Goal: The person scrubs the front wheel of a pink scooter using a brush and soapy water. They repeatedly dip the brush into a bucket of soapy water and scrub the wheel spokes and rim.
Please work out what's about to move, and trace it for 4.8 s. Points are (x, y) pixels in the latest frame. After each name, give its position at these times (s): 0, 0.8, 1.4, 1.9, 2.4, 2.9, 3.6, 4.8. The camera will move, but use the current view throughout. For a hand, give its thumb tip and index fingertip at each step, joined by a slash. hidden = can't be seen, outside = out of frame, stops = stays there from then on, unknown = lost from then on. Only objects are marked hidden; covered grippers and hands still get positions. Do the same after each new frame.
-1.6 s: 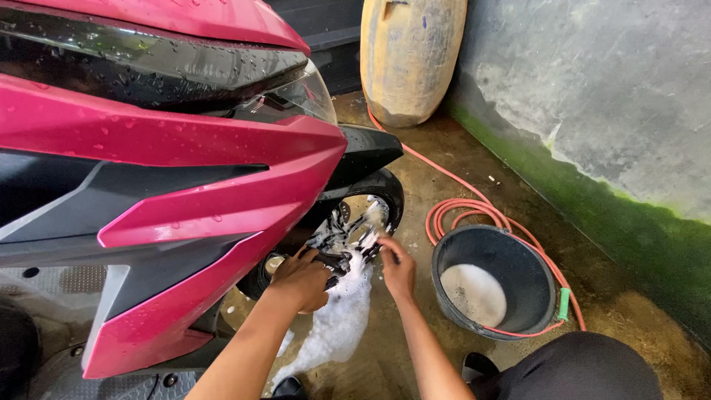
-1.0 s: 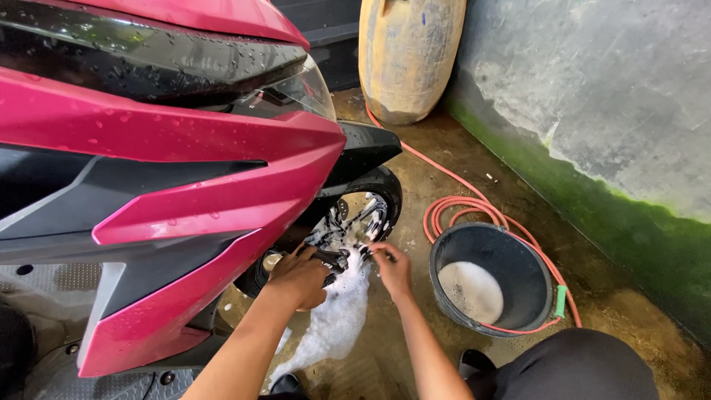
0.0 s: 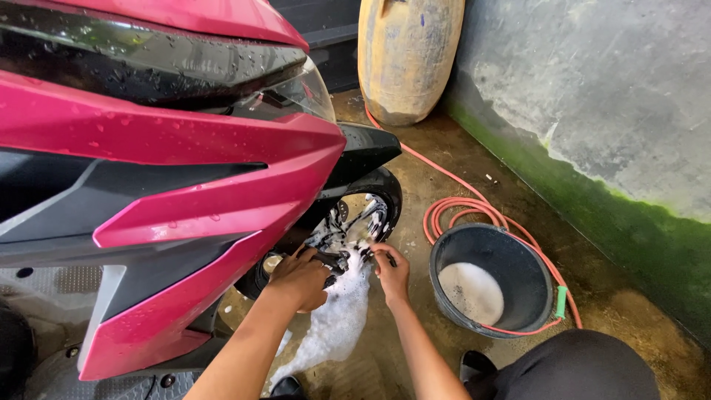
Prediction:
small brush with black handle and pale bristles: (371, 246) (384, 233) (387, 233) (386, 229) (381, 232) (381, 230) (365, 245) (369, 239)
right hand: (375, 254)/(372, 248) (384, 245)/(381, 234) (389, 247)/(382, 239) (391, 247)/(383, 237) (385, 243)/(381, 232) (383, 243)/(379, 231) (366, 250)/(360, 246) (370, 247)/(371, 237)

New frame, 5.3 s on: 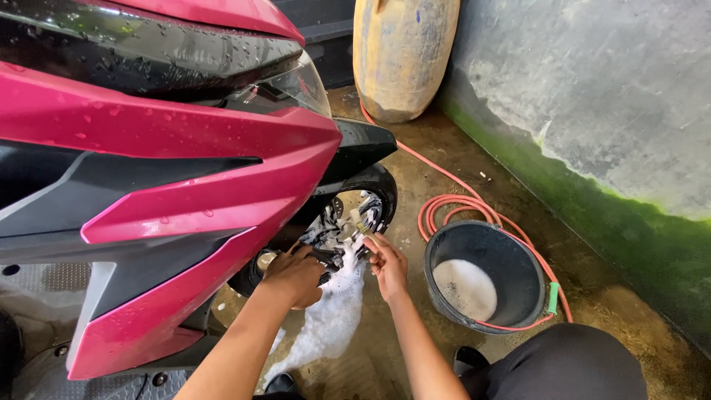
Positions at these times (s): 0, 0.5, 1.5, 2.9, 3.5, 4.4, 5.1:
small brush with black handle and pale bristles: (367, 233) (362, 239) (364, 232) (379, 233) (462, 249) (472, 251) (471, 251)
left hand: (316, 293)/(316, 275) (314, 292)/(315, 274) (315, 294)/(316, 274) (316, 289)/(317, 274) (397, 283)/(394, 265) (407, 285)/(406, 264) (408, 283)/(405, 263)
right hand: (379, 245)/(376, 233) (373, 248)/(369, 235) (371, 243)/(370, 233) (385, 244)/(380, 232) (465, 252)/(463, 250) (476, 256)/(473, 253) (477, 256)/(474, 254)

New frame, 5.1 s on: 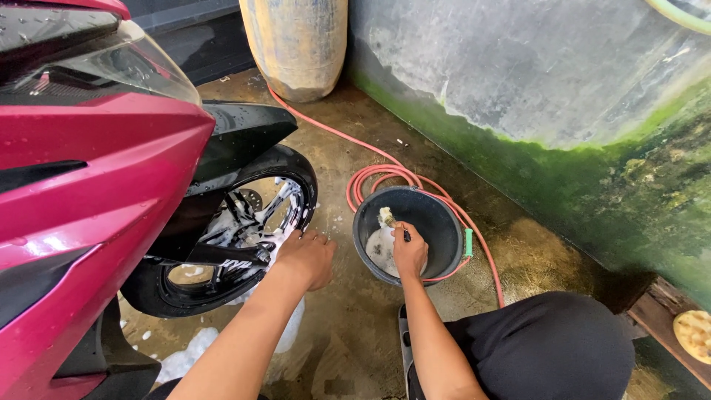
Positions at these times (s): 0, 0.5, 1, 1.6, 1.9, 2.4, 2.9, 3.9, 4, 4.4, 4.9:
small brush with black handle and pale bristles: (393, 223) (392, 223) (392, 224) (393, 224) (393, 223) (355, 202) (300, 207) (286, 213) (291, 205) (285, 208) (283, 199)
left hand: (330, 270)/(326, 249) (328, 272)/(325, 251) (329, 273)/(325, 252) (329, 269)/(326, 253) (327, 272)/(325, 249) (300, 280)/(301, 265) (239, 284)/(241, 271) (225, 300)/(225, 279) (226, 303)/(225, 281) (226, 305)/(227, 284) (215, 306)/(218, 293)
right hand: (399, 227)/(397, 226) (399, 227)/(396, 226) (398, 228)/(396, 226) (398, 227)/(396, 226) (398, 228)/(395, 226) (364, 209)/(357, 203) (305, 219)/(304, 207) (292, 226)/(288, 209) (298, 220)/(297, 202) (285, 216)/(277, 204) (300, 213)/(298, 209)

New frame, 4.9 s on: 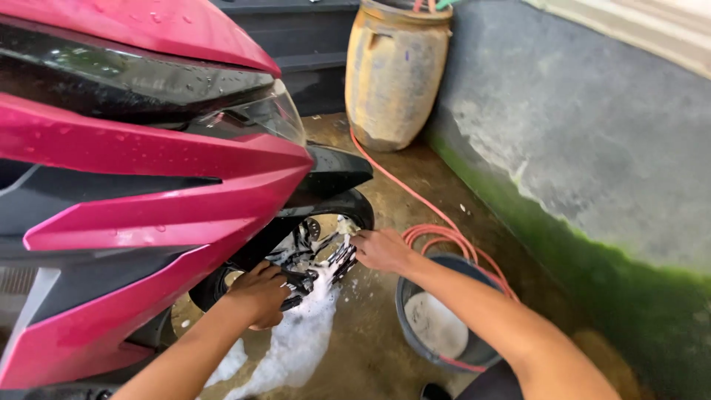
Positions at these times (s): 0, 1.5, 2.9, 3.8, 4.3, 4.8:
small brush with black handle and pale bristles: (350, 231) (346, 240) (351, 237) (344, 245) (334, 248) (335, 242)
right hand: (362, 247)/(360, 244) (353, 249)/(341, 245) (355, 248)/(348, 244) (351, 252)/(340, 250) (342, 251)/(334, 251) (339, 247)/(332, 242)

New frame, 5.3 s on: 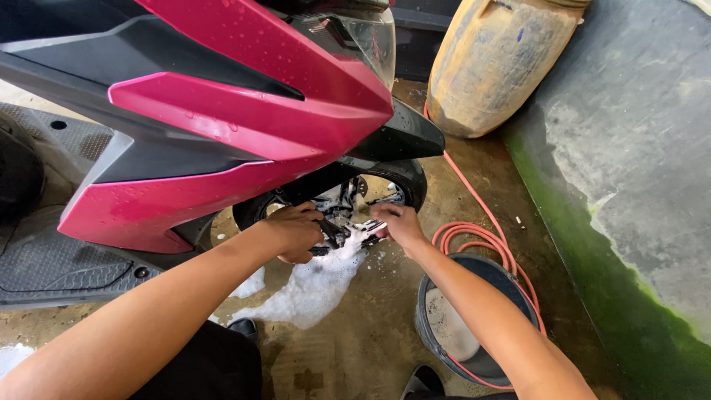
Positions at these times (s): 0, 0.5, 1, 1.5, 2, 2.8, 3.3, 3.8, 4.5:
right hand: (373, 216)/(373, 209) (378, 213)/(379, 205) (379, 209)/(377, 205) (386, 206)/(380, 203) (382, 218)/(373, 211) (376, 214)/(368, 210) stops

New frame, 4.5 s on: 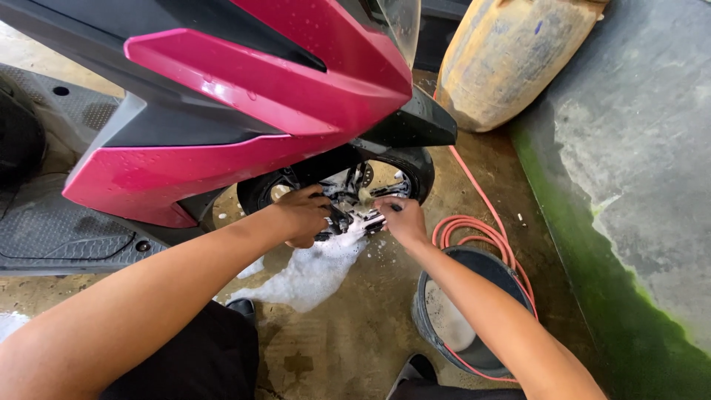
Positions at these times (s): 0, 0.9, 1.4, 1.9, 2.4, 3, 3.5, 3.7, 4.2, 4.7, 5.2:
small brush with black handle and pale bristles: (380, 206) (380, 197) (383, 198) (391, 202) (382, 210) (383, 209) (381, 210) (393, 227) (378, 230) (377, 227) (370, 222)
left hand: (309, 237)/(318, 228) (310, 241)/(318, 229) (311, 240)/(319, 230) (311, 242)/(319, 232) (310, 240)/(318, 231) (315, 235)/(315, 234) (313, 235)/(314, 239) (311, 235)/(314, 236) (308, 243)/(315, 242) (303, 237)/(312, 237) (304, 237)/(310, 235)
right hand: (382, 208)/(375, 203) (376, 199)/(372, 195) (380, 200)/(375, 194) (393, 209)/(387, 204) (386, 222)/(380, 216) (385, 214)/(375, 209) (391, 210)/(389, 211) (399, 238)/(400, 234) (387, 245)/(389, 238) (389, 243)/(390, 233) (385, 239)/(385, 230)

